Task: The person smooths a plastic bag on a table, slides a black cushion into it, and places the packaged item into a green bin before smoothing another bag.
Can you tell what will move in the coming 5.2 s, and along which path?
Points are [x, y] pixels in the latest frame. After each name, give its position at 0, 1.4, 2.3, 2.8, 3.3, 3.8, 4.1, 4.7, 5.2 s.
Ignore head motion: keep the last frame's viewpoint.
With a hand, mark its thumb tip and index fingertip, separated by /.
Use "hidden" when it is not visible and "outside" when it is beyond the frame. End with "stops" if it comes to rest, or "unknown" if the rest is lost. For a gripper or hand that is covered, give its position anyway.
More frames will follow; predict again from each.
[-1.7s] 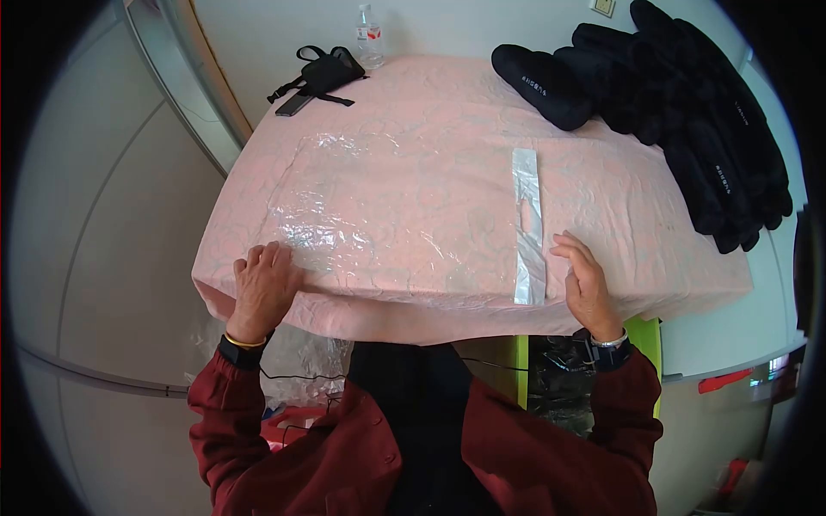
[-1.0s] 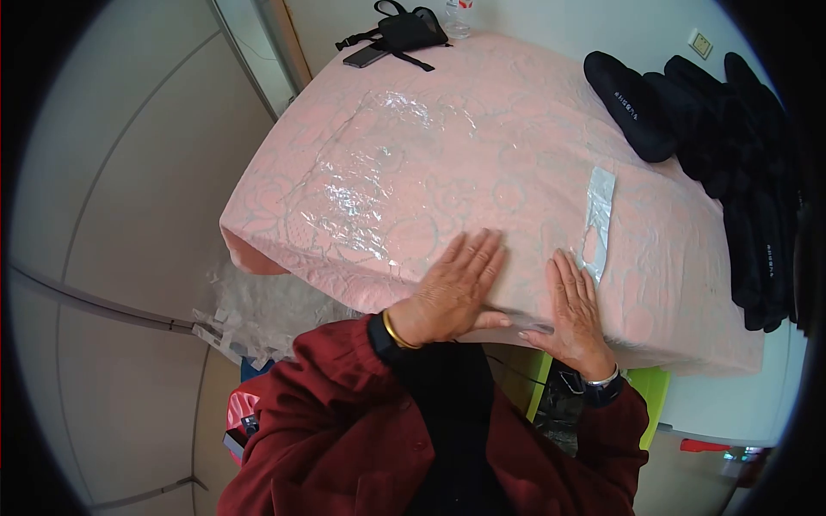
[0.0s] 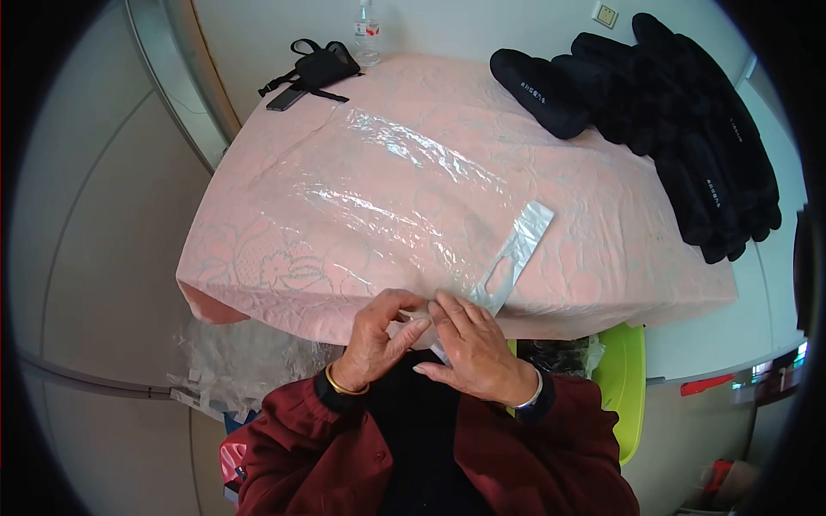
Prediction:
clear plastic bag with white handle: [394, 217] [404, 215] [411, 237] [414, 224] [417, 241] [425, 259] [422, 259] [423, 254] [424, 287]
left hand: [413, 323]/[414, 299] [376, 306]/[364, 238] [390, 358]/[359, 278] [412, 323]/[387, 249] [364, 309]/[325, 243] [370, 347]/[332, 279] [452, 346]/[429, 269] [368, 295]/[335, 227] [370, 353]/[333, 283]
right hand: [437, 347]/[445, 294] [475, 311]/[482, 238] [466, 330]/[486, 264] [468, 321]/[484, 246] [480, 329]/[499, 256] [469, 324]/[492, 260] [453, 313]/[472, 249] [479, 311]/[504, 236] [486, 358]/[513, 289]

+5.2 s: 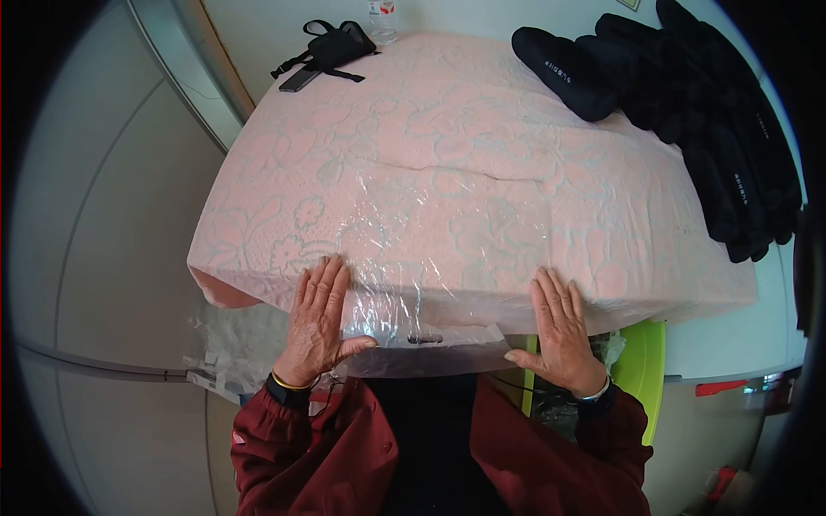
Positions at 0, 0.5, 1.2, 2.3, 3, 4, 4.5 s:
clear plastic bag with white handle: [441, 275] [438, 273] [449, 264] [443, 262] [445, 276] [477, 281] [488, 272]
left hand: [380, 343]/[343, 267] [381, 337]/[348, 262] [388, 282]/[359, 211] [474, 331]/[484, 258] [380, 256]/[353, 197] [407, 274]/[404, 247] [421, 294]/[424, 296]
right hand: [506, 354]/[537, 278] [477, 299]/[496, 234] [522, 302]/[543, 235] [500, 297]/[509, 226] [540, 265]/[551, 216] [595, 234]/[587, 211] [605, 232]/[589, 212]

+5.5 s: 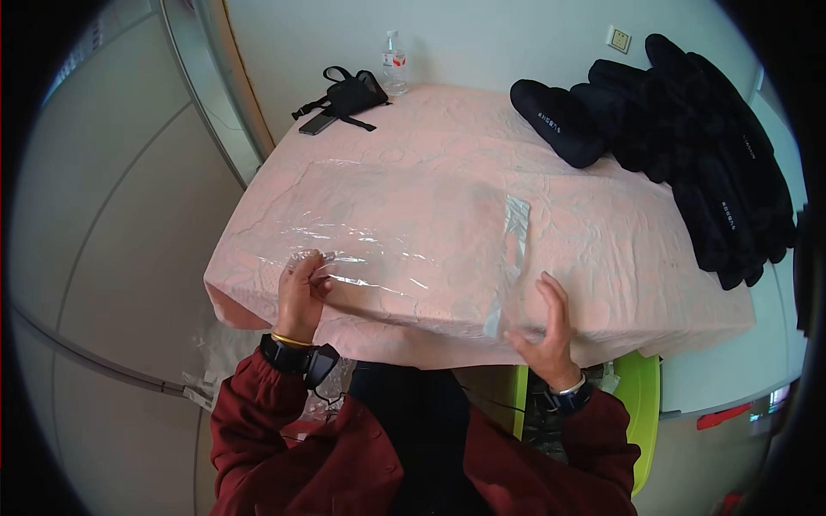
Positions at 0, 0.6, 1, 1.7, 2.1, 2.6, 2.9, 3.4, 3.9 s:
clear plastic bag with white handle: [407, 245] [416, 251] [422, 253] [408, 250] [410, 253] [444, 259] [445, 254] [479, 275] [494, 292]
left hand: [313, 255]/[318, 251] [292, 285]/[297, 284] [314, 288]/[302, 265] [366, 325]/[348, 252] [315, 315]/[309, 272] [390, 362]/[396, 346] [441, 386]/[449, 366] [353, 290]/[339, 255] [363, 286]/[351, 276]
right hand: [510, 328]/[541, 281] [534, 320]/[534, 296] [495, 324]/[507, 284] [484, 335]/[493, 276] [495, 355]/[498, 322] [464, 335]/[479, 286] [466, 339]/[499, 286] [491, 345]/[500, 308] [511, 361]/[509, 338]

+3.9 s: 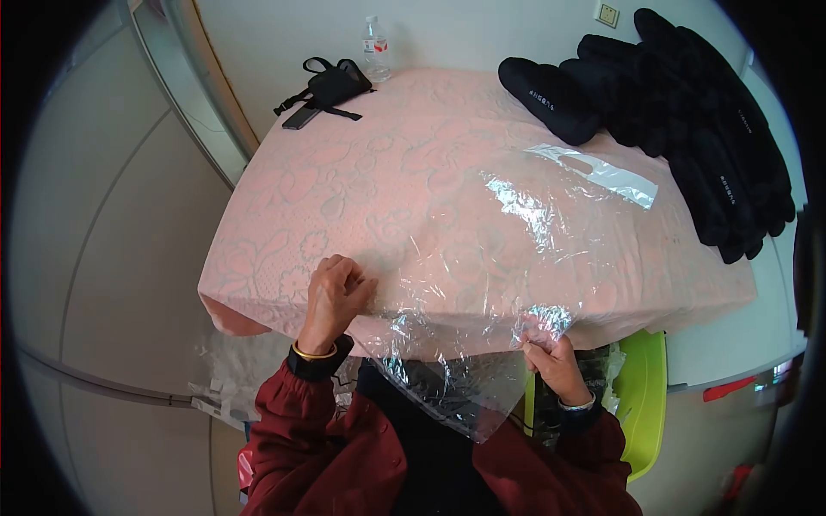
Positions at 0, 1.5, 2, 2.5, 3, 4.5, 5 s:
clear plastic bag with white handle: [503, 277] [439, 217] [437, 211] [443, 206] [456, 207] [439, 198] [441, 209]
left hand: [366, 281]/[353, 271] [425, 304]/[410, 253] [369, 294]/[340, 247] [416, 339]/[411, 296] [463, 313]/[450, 271] [405, 264]/[382, 225] [473, 326]/[463, 271]
right hand: [525, 346]/[521, 323] [447, 324]/[464, 250] [502, 329]/[520, 261] [487, 344]/[492, 301] [430, 340]/[434, 292] [472, 296]/[499, 242] [459, 327]/[469, 268]

